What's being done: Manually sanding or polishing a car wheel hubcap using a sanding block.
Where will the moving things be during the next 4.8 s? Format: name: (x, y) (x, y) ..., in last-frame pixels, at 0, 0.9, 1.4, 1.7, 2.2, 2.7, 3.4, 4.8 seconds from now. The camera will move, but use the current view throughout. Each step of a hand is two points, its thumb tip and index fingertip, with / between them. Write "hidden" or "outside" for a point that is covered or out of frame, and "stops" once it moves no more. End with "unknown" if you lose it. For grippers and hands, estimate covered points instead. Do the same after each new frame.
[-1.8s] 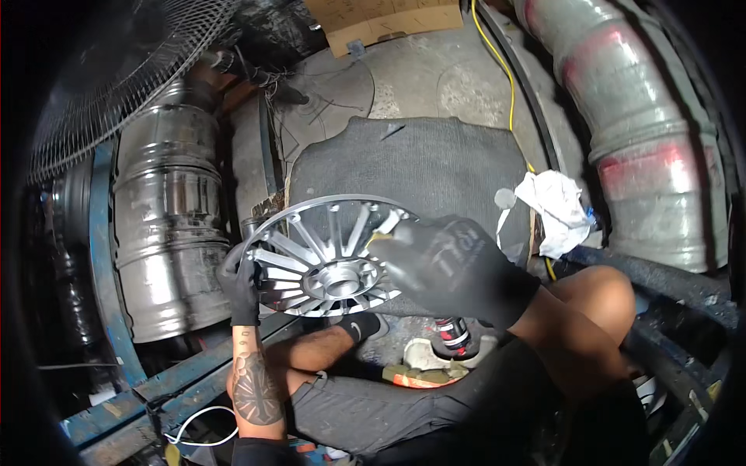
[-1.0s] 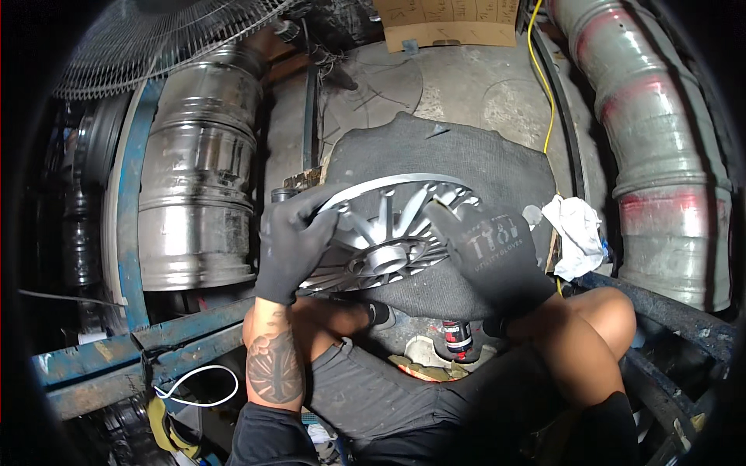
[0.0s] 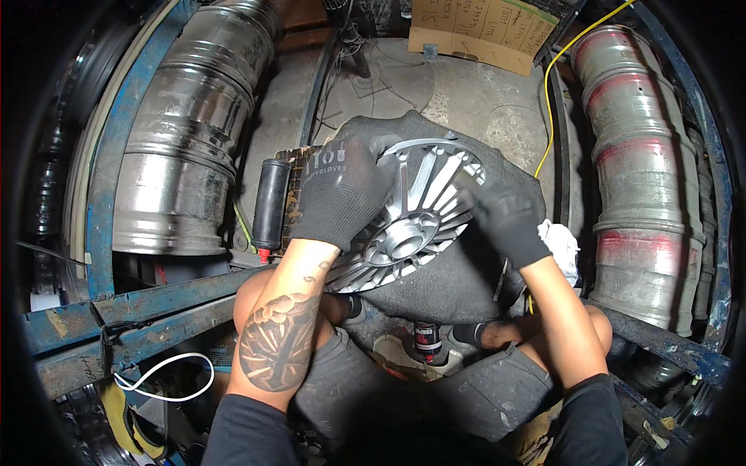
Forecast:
silver multi-spoke hubcap: (400, 221) (418, 220) (366, 239) (400, 222) (442, 269) (409, 269) (378, 282) (451, 268)
yellow-backed sandpaper piece: (467, 177) (480, 172) (490, 182) (489, 172) (485, 147) (260, 328) hidden hidden
left hand: (388, 156)/(392, 148) (404, 165)/(407, 158) (437, 169)/(432, 165) (443, 166)/(438, 161) (478, 227)/(457, 206) (265, 338)/(267, 317) (263, 317)/(255, 313) (444, 261)/(433, 232)
right hand: (470, 203)/(454, 183) (479, 186)/(478, 173) (471, 213)/(475, 200) (490, 243)/(495, 233) (521, 163)/(509, 139) (440, 206)/(446, 197) (412, 236)/(422, 227) (594, 185)/(567, 180)

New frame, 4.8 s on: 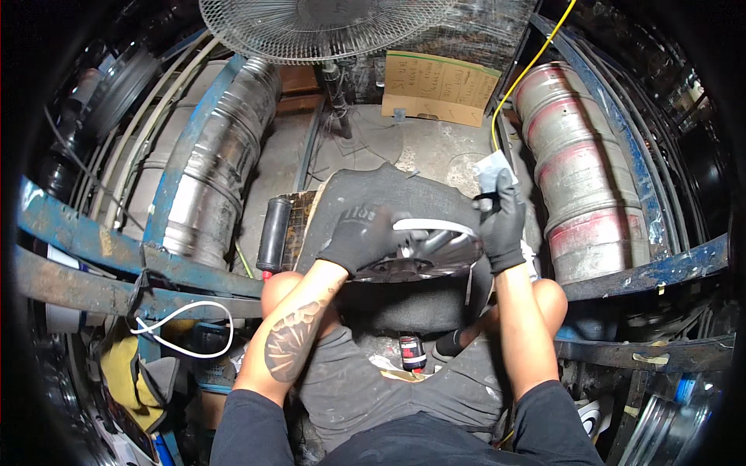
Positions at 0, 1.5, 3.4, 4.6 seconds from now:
silver multi-spoke hubcap: (420, 248) (387, 214) hidden (398, 207)
yellow-backed sandpaper piece: (493, 171) (431, 192) (437, 196) (440, 199)
left hand: (414, 244)/(405, 230) (382, 181)/(360, 189) unknown
right hand: (505, 172)/(488, 175) (435, 200)/(428, 184) (447, 198)/(435, 184) (438, 199)/(434, 194)

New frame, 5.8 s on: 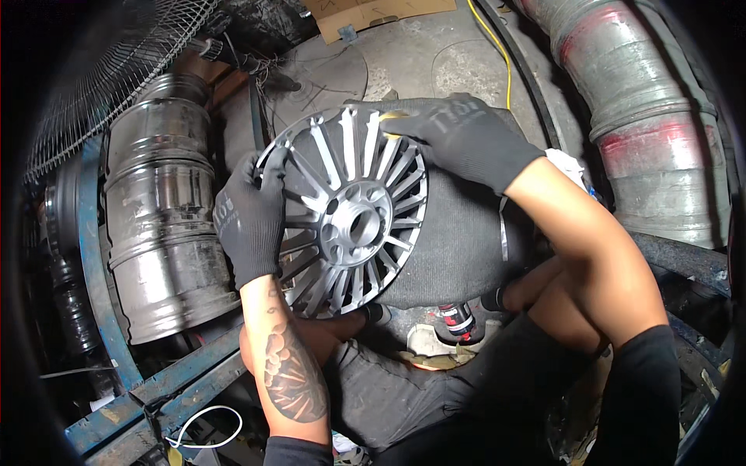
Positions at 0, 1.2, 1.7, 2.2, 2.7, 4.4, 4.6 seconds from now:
silver multi-spoke hubcap: (347, 214) (348, 213) (349, 213) (350, 212) (348, 198) hidden hidden
yellow-backed sandpaper piece: (393, 122) (401, 120) (402, 112) (470, 117) (429, 131) (418, 116) (427, 110)
left hand: (278, 153)/(266, 166) (300, 155)/(289, 163) (299, 154)/(289, 163) (301, 154)/(290, 168) (306, 156)/(292, 166) unknown
right hand: (411, 139)/(394, 122) (410, 136)/(398, 117) (421, 134)/(400, 117) (471, 133)/(471, 127) (420, 121)/(425, 129) (416, 118)/(419, 107) (422, 116)/(431, 107)

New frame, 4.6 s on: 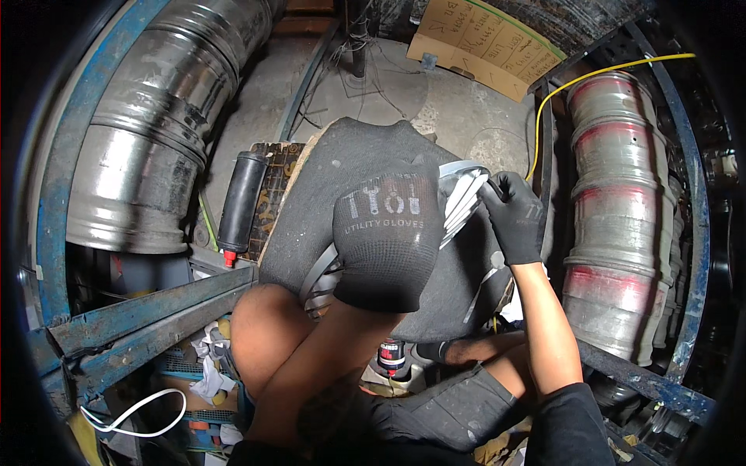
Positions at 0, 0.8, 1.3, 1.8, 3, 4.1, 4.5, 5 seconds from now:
silver multi-spoke hubcap: hidden hidden hidden hidden (386, 233) (448, 231) (411, 252) (372, 228)
yellow-backed sandpaper piece: (493, 186) (487, 198) (482, 199) (509, 218) (505, 210) (533, 148) (502, 142) (485, 209)
right hand: (487, 188)/(496, 186) (480, 207)/(484, 187) (481, 207)/(483, 191) (505, 222)/(510, 218) (506, 213)/(506, 196) (544, 151)/(528, 142) (526, 167)/(502, 142) (509, 210)/(492, 187)

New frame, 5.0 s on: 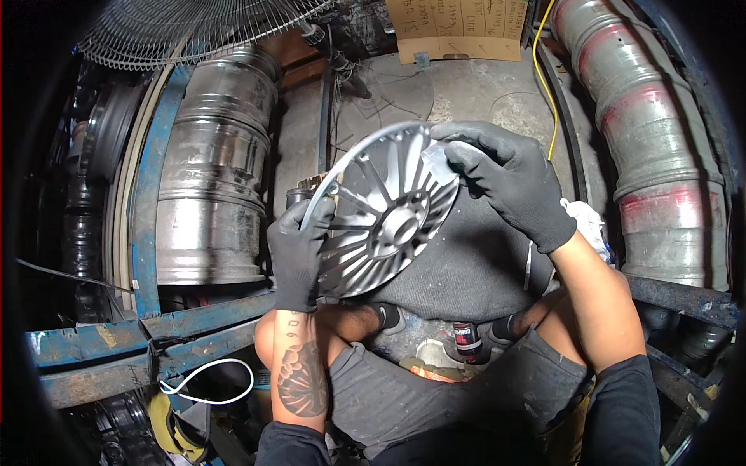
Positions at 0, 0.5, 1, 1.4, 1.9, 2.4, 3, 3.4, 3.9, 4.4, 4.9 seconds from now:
silver multi-spoke hubcap: (382, 213) (377, 218) (387, 214) (379, 235) (391, 229) (385, 228) (377, 231) (376, 233) (377, 234) (377, 229) (382, 232)
yellow-backed sandpaper piece: (438, 161) (429, 245) (381, 285) (384, 311) (387, 347) (408, 296) (404, 312) (411, 297) (392, 261) (384, 275) (369, 301)
left hand: (330, 207)/(334, 204) (302, 179)/(317, 160) (322, 183)/(330, 165) (343, 192)/(344, 175) (350, 183)/(350, 166) (345, 178)/(350, 165) (314, 171)/(322, 160) (312, 171)/(317, 160) (330, 175)/(336, 160) (351, 188)/(346, 164) (356, 190)/(350, 164)
right hand: (455, 152)/(443, 141) (432, 250)/(425, 239) (383, 295)/(382, 286) (432, 284)/(429, 271) (398, 340)/(396, 333) (419, 296)/(414, 280) (400, 311)/(392, 298) (406, 296)/(395, 284) (391, 274)/(395, 272) (388, 297)/(398, 278) (405, 296)/(371, 287)

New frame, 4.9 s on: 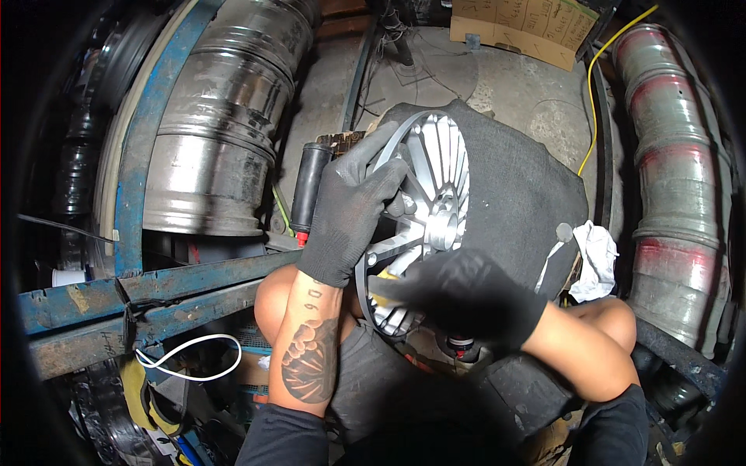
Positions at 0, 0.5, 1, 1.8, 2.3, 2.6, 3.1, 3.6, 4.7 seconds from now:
silver multi-spoke hubcap: (422, 217) (423, 219) (423, 216) (428, 216) (432, 211) (430, 214) (435, 212) (429, 215) (423, 234)
yellow-backed sandpaper piece: (387, 288) (397, 275) (381, 286) (398, 292) (383, 278) (375, 280) (381, 280) (381, 297) (391, 319)
left hand: (404, 163)/(398, 130) (405, 165)/(403, 137) (406, 161)/(402, 132) (414, 164)/(413, 132) (417, 164)/(420, 132) (418, 169)/(424, 139) (426, 170)/(429, 141) (418, 175)/(423, 140) (439, 167)/(427, 165)
right hand: (427, 289)/(392, 273) (432, 296)/(389, 275) (418, 293)/(375, 276) (427, 301)/(390, 283) (410, 284)/(372, 276) (412, 295)/(375, 279) (404, 291)/(378, 270) (406, 308)/(392, 295) (379, 329)/(381, 309)

